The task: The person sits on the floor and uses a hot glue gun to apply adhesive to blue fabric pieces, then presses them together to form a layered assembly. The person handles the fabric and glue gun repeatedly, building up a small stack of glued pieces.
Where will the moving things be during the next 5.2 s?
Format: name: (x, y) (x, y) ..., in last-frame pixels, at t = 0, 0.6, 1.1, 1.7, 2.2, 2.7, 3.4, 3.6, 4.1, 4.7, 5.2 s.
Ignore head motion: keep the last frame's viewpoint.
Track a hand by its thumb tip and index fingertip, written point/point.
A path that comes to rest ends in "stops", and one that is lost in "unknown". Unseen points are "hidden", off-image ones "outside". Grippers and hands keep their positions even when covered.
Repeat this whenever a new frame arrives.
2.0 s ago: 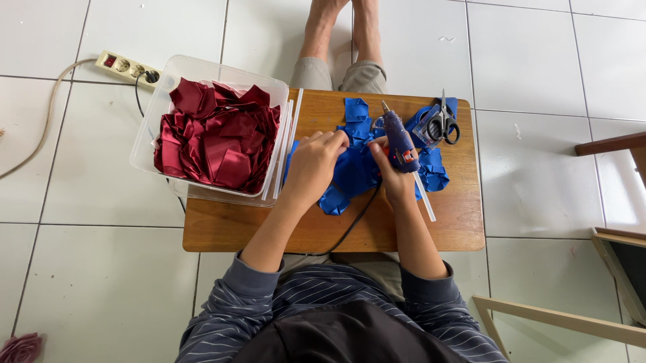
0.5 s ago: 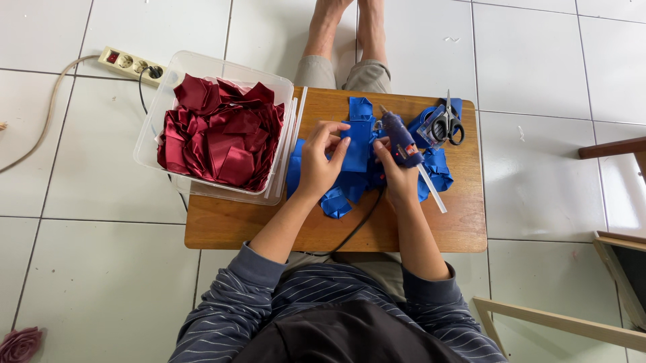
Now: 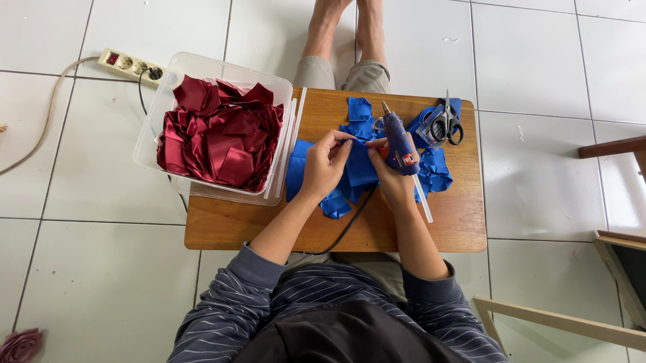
dark blue hot glue gun: (400, 142) (390, 145) (393, 143) (392, 142) (395, 143) (399, 143) (386, 148) (384, 146) (408, 138) (385, 151) (391, 145)
blue satin fabric piece: (359, 161) (358, 165) (359, 167) (357, 168) (360, 169) (361, 168) (334, 129) (334, 130) (358, 144) (350, 157) (347, 154)
left hand: (350, 142)/(352, 141) (357, 142)/(353, 139) (359, 149)/(351, 143) (358, 151)/(352, 139) (362, 152)/(363, 152) (365, 162)/(368, 150) (327, 129)/(322, 142) (333, 131)/(325, 143) (362, 149)/(348, 145) (349, 138)/(353, 147) (357, 154)/(343, 142)
right hand: (368, 144)/(384, 147) (372, 151)/(381, 151) (367, 149)/(378, 150) (363, 151)/(379, 148) (366, 150)/(383, 149) (371, 147)/(386, 147) (366, 157)/(371, 164) (366, 155)/(371, 162) (374, 143)/(389, 145) (366, 153)/(371, 152) (363, 149)/(375, 152)

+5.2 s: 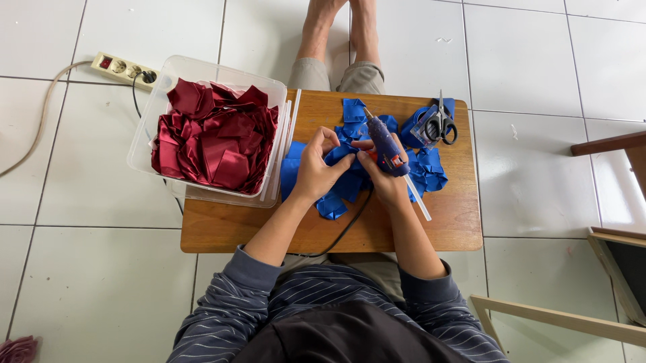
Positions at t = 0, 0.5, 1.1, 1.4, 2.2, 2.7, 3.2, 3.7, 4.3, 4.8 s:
dark blue hot glue gun: (387, 145) (389, 143) (394, 141) (376, 153) (383, 153) (380, 152) (384, 150) (389, 144) (395, 142) (398, 143)
blue satin fabric piece: (343, 155) (353, 154) (353, 146) (329, 117) (344, 131) (350, 133) (351, 135) (352, 136) (351, 134) (344, 132)
left hand: (353, 155)/(339, 143) (350, 155)/(348, 145) (349, 150)/(355, 141) (321, 133)/(331, 116) (337, 142)/(342, 131) (345, 148)/(349, 140) (354, 154)/(355, 145) (352, 154)/(346, 145) (353, 153)/(338, 138) (333, 137)/(334, 125)
right hand: (358, 150)/(371, 153) (365, 143)/(380, 147) (372, 141)/(382, 141) (354, 162)/(361, 166) (356, 157)/(367, 147) (357, 150)/(372, 150) (358, 147)/(374, 149) (360, 147)/(378, 148) (366, 142)/(375, 149) (372, 142)/(378, 150)

